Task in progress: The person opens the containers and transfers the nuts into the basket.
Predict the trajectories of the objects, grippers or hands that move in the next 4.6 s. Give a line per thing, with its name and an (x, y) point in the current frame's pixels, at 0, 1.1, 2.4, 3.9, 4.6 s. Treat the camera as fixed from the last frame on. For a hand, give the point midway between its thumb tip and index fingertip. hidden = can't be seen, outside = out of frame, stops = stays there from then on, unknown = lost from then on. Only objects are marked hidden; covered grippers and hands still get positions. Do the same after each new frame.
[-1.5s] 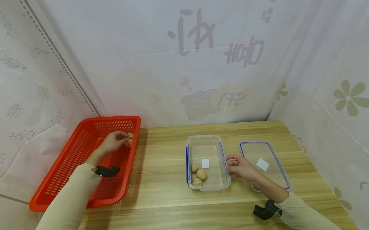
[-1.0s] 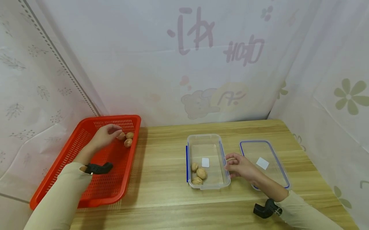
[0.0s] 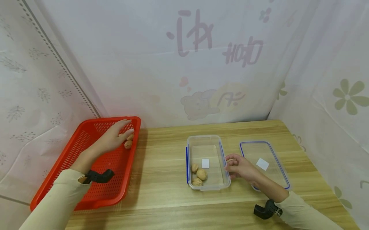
left hand: (127, 126) (160, 132) (199, 148) (202, 174) (200, 177)

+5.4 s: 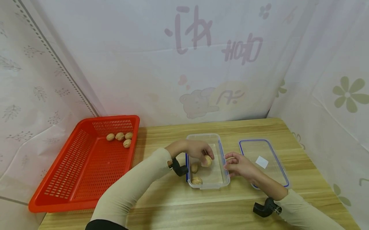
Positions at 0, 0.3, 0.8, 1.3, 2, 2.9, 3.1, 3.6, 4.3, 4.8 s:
large round walnut: (206, 161) (208, 155) (207, 149) (204, 140) (191, 129) (157, 125) (148, 126) (129, 129) (117, 135) (115, 141)
left hand: (205, 163) (206, 158) (206, 150) (202, 141) (188, 130) (154, 125) (145, 125) (126, 128) (113, 134) (112, 140)

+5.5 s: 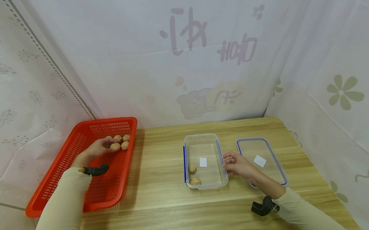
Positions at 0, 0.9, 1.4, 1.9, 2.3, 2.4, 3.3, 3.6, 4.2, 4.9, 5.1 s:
left hand: (112, 146) (111, 146) (105, 141) (100, 136) (105, 133) (109, 131) (132, 129) (144, 129) (174, 135) (194, 146) (195, 151)

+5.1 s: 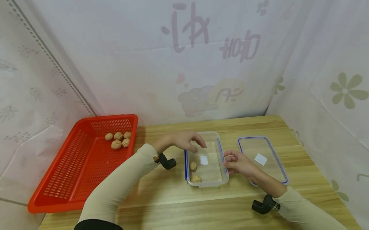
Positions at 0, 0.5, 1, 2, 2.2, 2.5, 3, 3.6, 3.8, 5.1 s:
small oval walnut: (193, 166) (193, 166) (193, 166) (195, 167) (196, 166) (199, 160) (201, 152) (202, 140) (200, 136) (155, 119)
left hand: (197, 150) (196, 159) (192, 163) (191, 167) (193, 166) (196, 161) (199, 153) (199, 141) (196, 137) (151, 119)

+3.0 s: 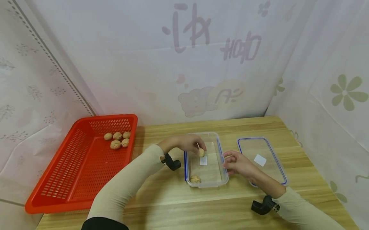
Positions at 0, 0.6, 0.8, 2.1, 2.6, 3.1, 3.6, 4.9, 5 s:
small oval walnut: (201, 153) (202, 141) (200, 136) (155, 119) (134, 120) (118, 123) (108, 128) (105, 144) (104, 145)
left hand: (199, 153) (199, 141) (196, 137) (151, 119) (129, 120) (112, 123) (103, 126) unknown

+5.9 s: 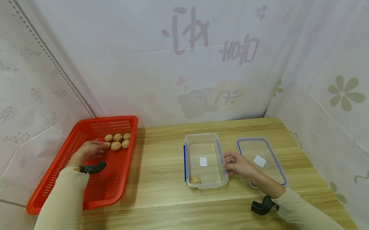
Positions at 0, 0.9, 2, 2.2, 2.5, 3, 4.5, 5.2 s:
left hand: (101, 146) (96, 128) (132, 122) (140, 124) (152, 127) (173, 132) (198, 170) (193, 178)

